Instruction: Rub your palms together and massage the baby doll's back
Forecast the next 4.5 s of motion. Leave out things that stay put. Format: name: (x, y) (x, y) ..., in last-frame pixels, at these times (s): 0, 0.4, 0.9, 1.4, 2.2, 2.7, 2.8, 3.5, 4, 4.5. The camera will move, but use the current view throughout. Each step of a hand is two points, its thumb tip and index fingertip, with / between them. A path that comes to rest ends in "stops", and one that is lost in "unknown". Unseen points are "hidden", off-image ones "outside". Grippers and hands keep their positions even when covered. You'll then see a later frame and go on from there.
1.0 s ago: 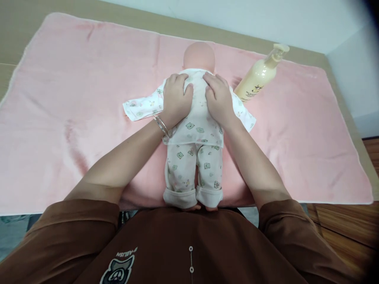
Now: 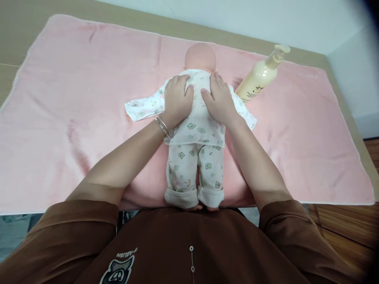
left hand: (195, 83)/(193, 79) (201, 88)/(199, 89) (195, 87)/(196, 82) (193, 85)/(194, 89) (193, 84)/(195, 86) (194, 85)/(195, 80) (195, 85)/(195, 81) (196, 92)/(201, 92) (198, 97)/(199, 103) (199, 95)/(201, 89)
right hand: (202, 90)/(208, 75) (204, 88)/(208, 75) (204, 91)/(203, 92) (199, 96)/(202, 86) (201, 89)/(203, 93) (201, 86)/(208, 87) (201, 85)/(208, 86) (203, 88)/(207, 84) (208, 82)/(210, 88) (212, 87)/(207, 97)

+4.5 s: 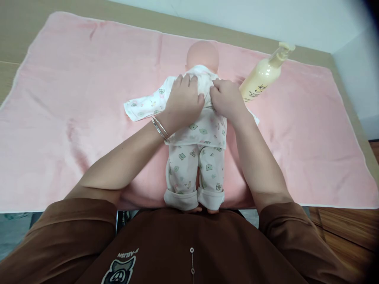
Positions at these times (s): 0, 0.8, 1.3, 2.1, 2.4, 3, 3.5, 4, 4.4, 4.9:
left hand: (200, 94)/(203, 88) (201, 98)/(204, 93) (197, 84)/(198, 83) (196, 86)/(198, 77) (197, 92)/(202, 86) (199, 93)/(201, 94) (194, 86)/(195, 90) (191, 85)/(193, 89) (194, 97)/(202, 97) (194, 88)/(197, 83)
right hand: (213, 86)/(209, 96) (210, 86)/(210, 83) (209, 87)/(207, 87) (204, 82)/(210, 80) (205, 82)/(211, 80) (208, 85)/(207, 91) (207, 94)/(207, 96) (203, 95)/(208, 84) (209, 79)/(210, 83) (206, 86)/(207, 93)

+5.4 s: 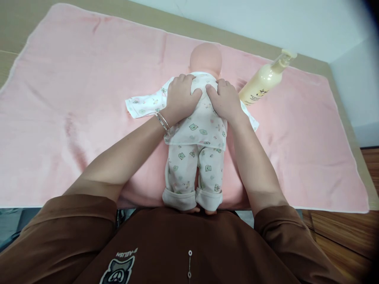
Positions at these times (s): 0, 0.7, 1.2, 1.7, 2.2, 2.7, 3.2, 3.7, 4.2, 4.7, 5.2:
left hand: (196, 90)/(199, 81) (196, 90)/(197, 80) (200, 88)/(201, 83) (195, 80)/(194, 92) (197, 87)/(199, 90) (193, 85)/(196, 88) (193, 88)/(197, 92) (192, 89)/(198, 93) (190, 90)/(197, 96) (196, 89)/(200, 80) (198, 89)/(202, 79)
right hand: (206, 82)/(213, 86) (206, 83)/(213, 87) (207, 83)/(213, 87) (205, 95)/(205, 94) (209, 93)/(206, 91) (205, 93)/(206, 85) (203, 93)/(206, 88) (205, 90)/(205, 93) (206, 89)/(210, 92) (212, 83)/(212, 88) (209, 84)/(213, 84)

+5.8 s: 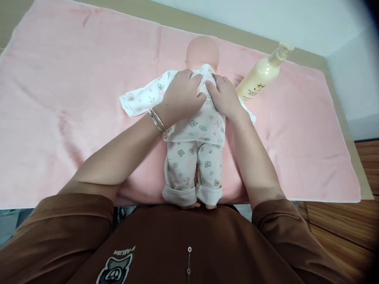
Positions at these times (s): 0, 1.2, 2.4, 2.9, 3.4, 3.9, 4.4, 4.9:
left hand: (200, 93)/(203, 93) (194, 86)/(196, 85) (195, 79)/(194, 82) (197, 79)/(191, 81) (197, 78)/(192, 79) (195, 77)/(192, 73) (198, 72)/(190, 76) (193, 77)/(191, 78)
right hand: (207, 79)/(209, 78) (204, 89)/(207, 79) (201, 86)/(205, 88) (205, 79)/(211, 84) (195, 82)/(198, 80) (204, 87)/(198, 67) (204, 94)/(198, 75) (199, 100)/(197, 82)

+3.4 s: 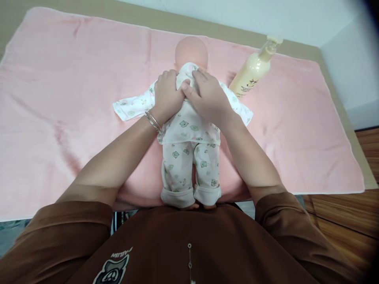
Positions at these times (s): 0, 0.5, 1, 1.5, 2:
left hand: (188, 78)/(184, 79) (186, 78)/(183, 74) (188, 72)/(182, 77) (184, 77)/(183, 79) outside/(265, 12)
right hand: (185, 82)/(189, 80) (195, 87)/(187, 68) (196, 94)/(189, 75) (191, 100)/(189, 82) (266, 44)/(281, 8)

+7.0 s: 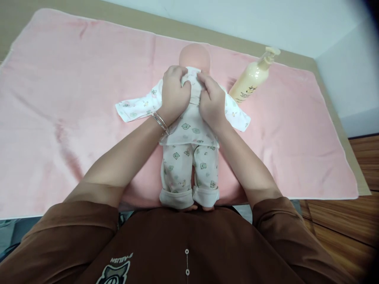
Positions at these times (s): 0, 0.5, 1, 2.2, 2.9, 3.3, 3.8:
left hand: (185, 85)/(189, 74) (181, 85)/(187, 81) (182, 86)/(187, 81) (185, 86)/(185, 79) (195, 96)/(195, 82) (186, 86)/(190, 89) (184, 89)/(190, 93)
right hand: (208, 88)/(197, 72) (198, 91)/(199, 75) (193, 98)/(185, 83) (199, 88)/(200, 76) (201, 83)/(206, 78) (198, 96)/(196, 94) (190, 101)/(191, 85)

